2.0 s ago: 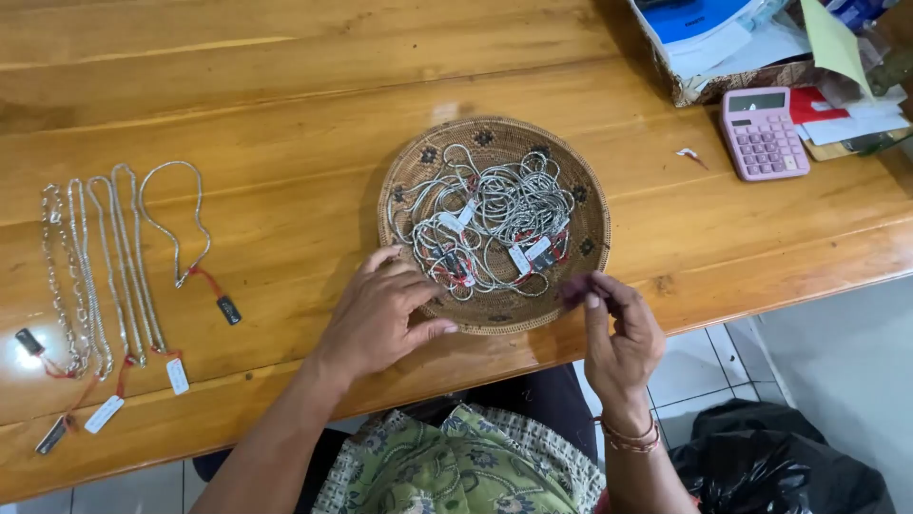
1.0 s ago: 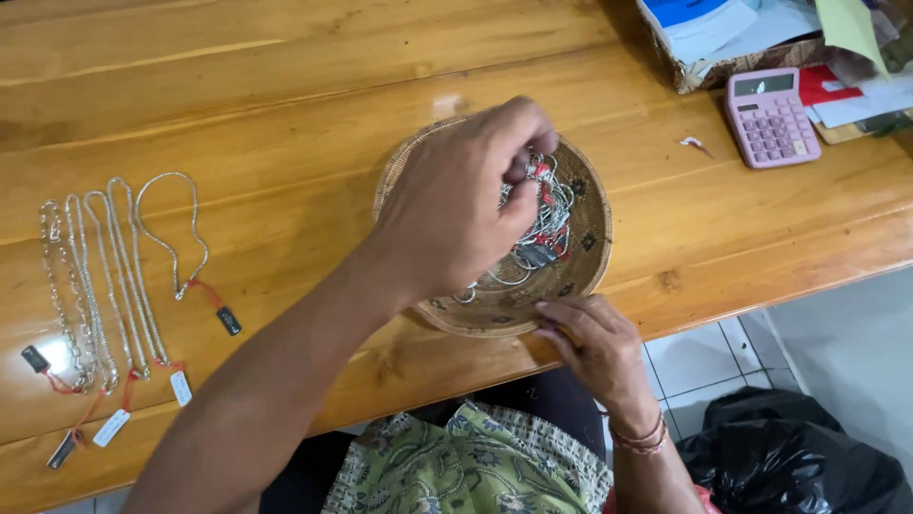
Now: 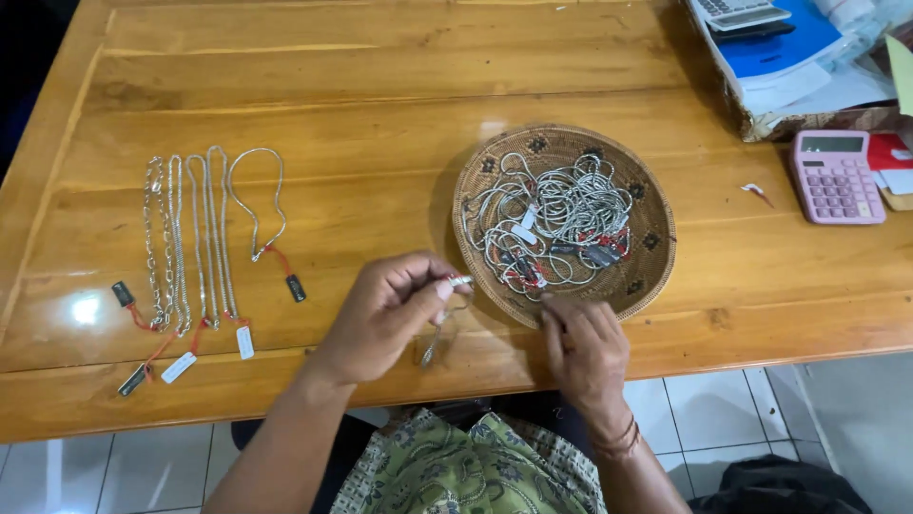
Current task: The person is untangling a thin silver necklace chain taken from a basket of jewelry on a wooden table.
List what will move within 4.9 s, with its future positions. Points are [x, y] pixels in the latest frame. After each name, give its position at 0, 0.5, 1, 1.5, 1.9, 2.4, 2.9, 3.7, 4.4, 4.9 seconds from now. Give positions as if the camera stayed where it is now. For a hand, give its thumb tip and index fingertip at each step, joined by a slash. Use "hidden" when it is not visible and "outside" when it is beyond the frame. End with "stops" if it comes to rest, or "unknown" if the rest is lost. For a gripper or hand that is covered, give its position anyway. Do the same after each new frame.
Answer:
small purple polishing cloth: hidden [516, 324] [480, 348] [474, 348] [480, 350] [473, 353] [479, 346] [474, 339] [454, 330] [449, 305]
left hand: [450, 288]/[468, 293] [467, 317]/[476, 309] [475, 348]/[480, 350] [478, 352]/[478, 360] [482, 354]/[486, 363] [473, 358]/[472, 358] [474, 351]/[477, 355] [469, 349]/[477, 354] [452, 324]/[454, 281] [444, 327]/[447, 259]
right hand: [544, 311]/[543, 306] [546, 315]/[536, 310] [480, 337]/[475, 330] [479, 336]/[476, 347] [479, 333]/[479, 349] [471, 342]/[471, 350] [477, 313]/[479, 343] [468, 303]/[468, 343] [456, 315]/[462, 304] [453, 290]/[454, 313]

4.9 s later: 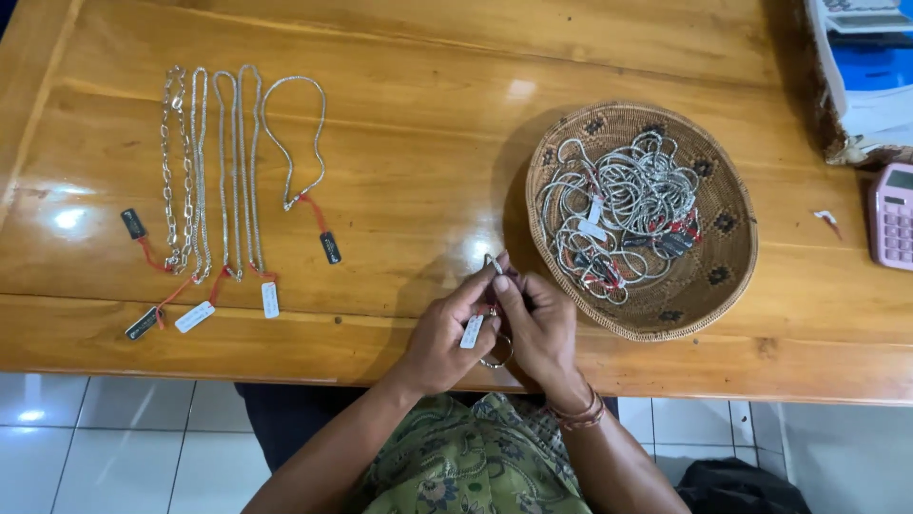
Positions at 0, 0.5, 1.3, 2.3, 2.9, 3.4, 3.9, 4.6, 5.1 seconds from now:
thin silver chain with tag: [492, 307] [496, 309] [490, 307] [507, 323] [515, 316] [507, 317] [464, 297] [501, 290] [502, 313]
small purple polishing cloth: [496, 296] [499, 304] [505, 307] [537, 276] [543, 273] [517, 295] [522, 280] [513, 304] [516, 290]
left hand: [495, 322]/[510, 249] [500, 339]/[515, 253] [500, 350]/[520, 255] [513, 367]/[530, 268] [518, 332]/[531, 255] [505, 337]/[520, 253] [461, 311]/[474, 218] [503, 346]/[529, 262] [496, 358]/[523, 266]
right hand: [504, 280]/[500, 304] [495, 310]/[490, 316] [492, 311]/[486, 322] [516, 275]/[509, 291] [536, 274]/[527, 288] [528, 296]/[535, 270] [513, 289]/[513, 288] [524, 295]/[507, 298] [533, 295]/[519, 307]

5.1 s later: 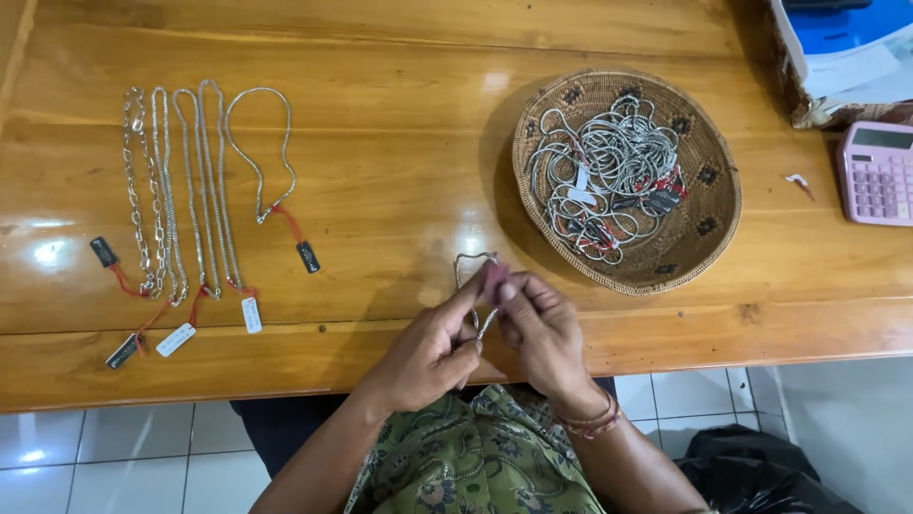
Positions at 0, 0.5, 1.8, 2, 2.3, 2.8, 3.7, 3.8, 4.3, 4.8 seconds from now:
thin silver chain with tag: [481, 306] [479, 299] [487, 311] [490, 300] [498, 328] [494, 294] [489, 308] [491, 306] stops
small purple polishing cloth: [494, 281] [487, 303] [496, 315] [485, 328] [509, 291] [488, 323] [511, 292] [514, 289] [511, 308] [507, 309]
left hand: [477, 350]/[496, 257] [479, 356]/[503, 272] [494, 369]/[510, 269] [488, 372]/[500, 274] [490, 379]/[510, 282] [483, 377]/[512, 300] [505, 339]/[509, 337] [500, 328]/[501, 347] [504, 324]/[498, 350] [499, 333]/[491, 349]
right hand: [510, 284]/[498, 297] [488, 306]/[481, 331] [507, 300]/[499, 314] [477, 322]/[475, 334] [516, 290]/[511, 309] [490, 320]/[486, 337] [515, 300]/[510, 317] [519, 297]/[514, 311] [518, 300]/[512, 317] [511, 320]/[507, 332]

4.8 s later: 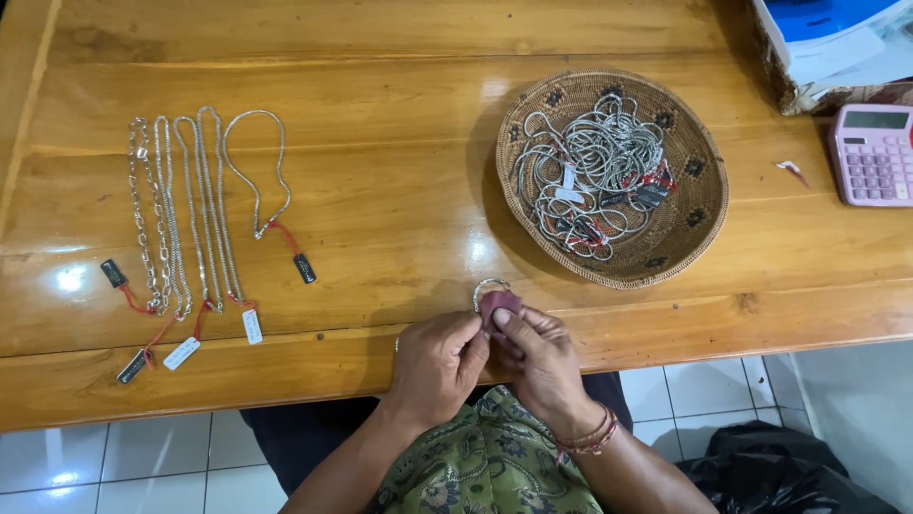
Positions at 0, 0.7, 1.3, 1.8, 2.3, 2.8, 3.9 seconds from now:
thin silver chain with tag: [484, 300] [486, 318] [490, 309] [486, 312] [486, 309] [483, 316] [484, 325]
small purple polishing cloth: [498, 308] [523, 288] [491, 333] [495, 331] [490, 330] hidden hidden
left hand: [489, 331]/[482, 348] [478, 332]/[478, 353] [482, 323]/[472, 344] [484, 322]/[461, 352] [490, 318]/[456, 354] [484, 321]/[452, 363] [479, 334]/[454, 363]
right hand: [502, 319]/[499, 331] [527, 292]/[512, 308] [497, 344]/[463, 302] [499, 330]/[491, 332] [502, 327]/[484, 334] [491, 338]/[483, 349] [489, 348]/[487, 352]

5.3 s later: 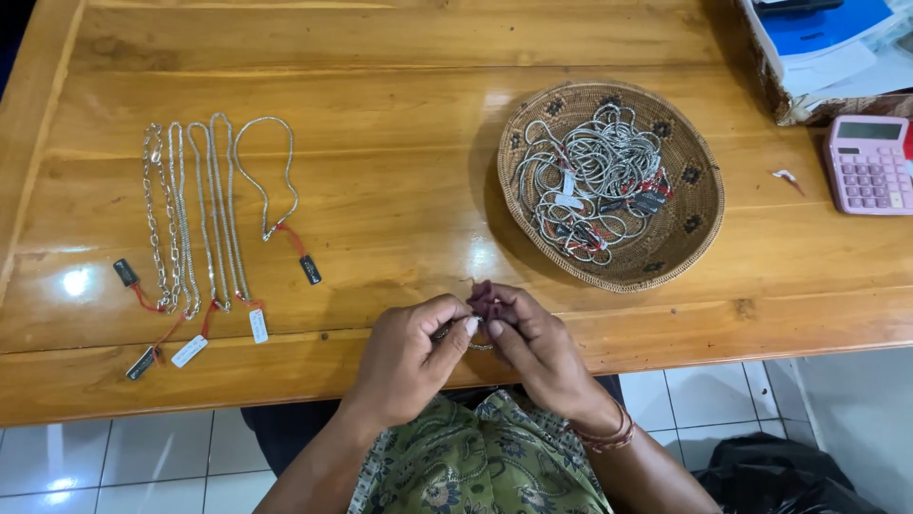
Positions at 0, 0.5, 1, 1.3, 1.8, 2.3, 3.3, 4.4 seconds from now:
small purple polishing cloth: [486, 306] [490, 304] [463, 312] [469, 323] [474, 341] [470, 358] [474, 342] [469, 333]
left hand: [477, 322]/[474, 336] [473, 326]/[465, 344] [482, 325]/[478, 339] [473, 333]/[469, 343] [468, 338]/[445, 363] [460, 346]/[439, 368] [459, 335]/[461, 350] [462, 325]/[433, 355]
right hand: [490, 326]/[476, 292] [505, 306]/[508, 272] [494, 335]/[487, 327] [482, 335]/[476, 340] [481, 348]/[481, 357] [479, 352]/[488, 366] [483, 344]/[497, 359] [464, 344]/[476, 353]

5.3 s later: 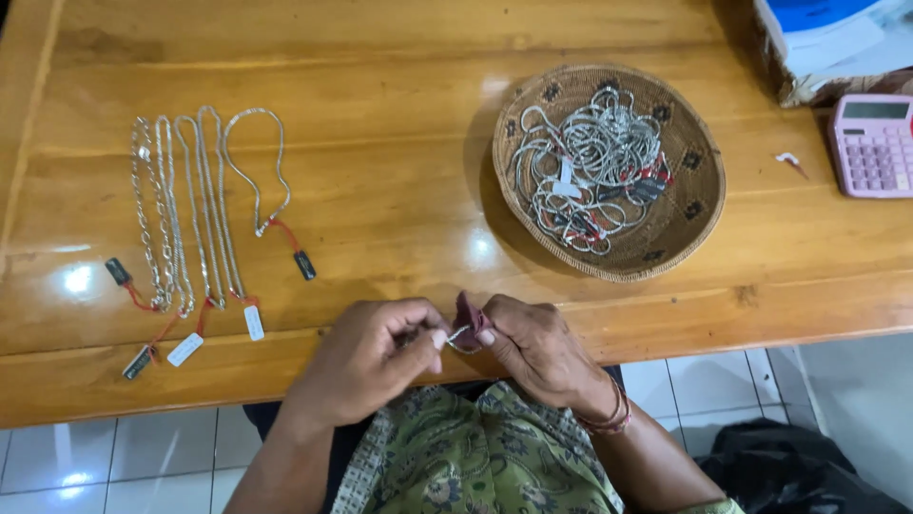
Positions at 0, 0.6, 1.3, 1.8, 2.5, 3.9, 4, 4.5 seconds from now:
small purple polishing cloth: [469, 323] [477, 331] [468, 336] [475, 326] [462, 318] [473, 341] [478, 329] [476, 329]
left hand: [451, 337]/[447, 356] [448, 335]/[439, 345] [450, 329]/[442, 339] [439, 319]/[434, 329] [457, 320]/[451, 330] [453, 318]/[435, 355] [441, 314]/[423, 351] [446, 317]/[418, 351]
right hand: [484, 333]/[484, 340] [487, 339]/[489, 347] [479, 340]/[468, 352] [486, 330]/[496, 346] [464, 337]/[474, 339] [474, 334]/[474, 346] [481, 322]/[482, 334] [482, 325]/[491, 336]

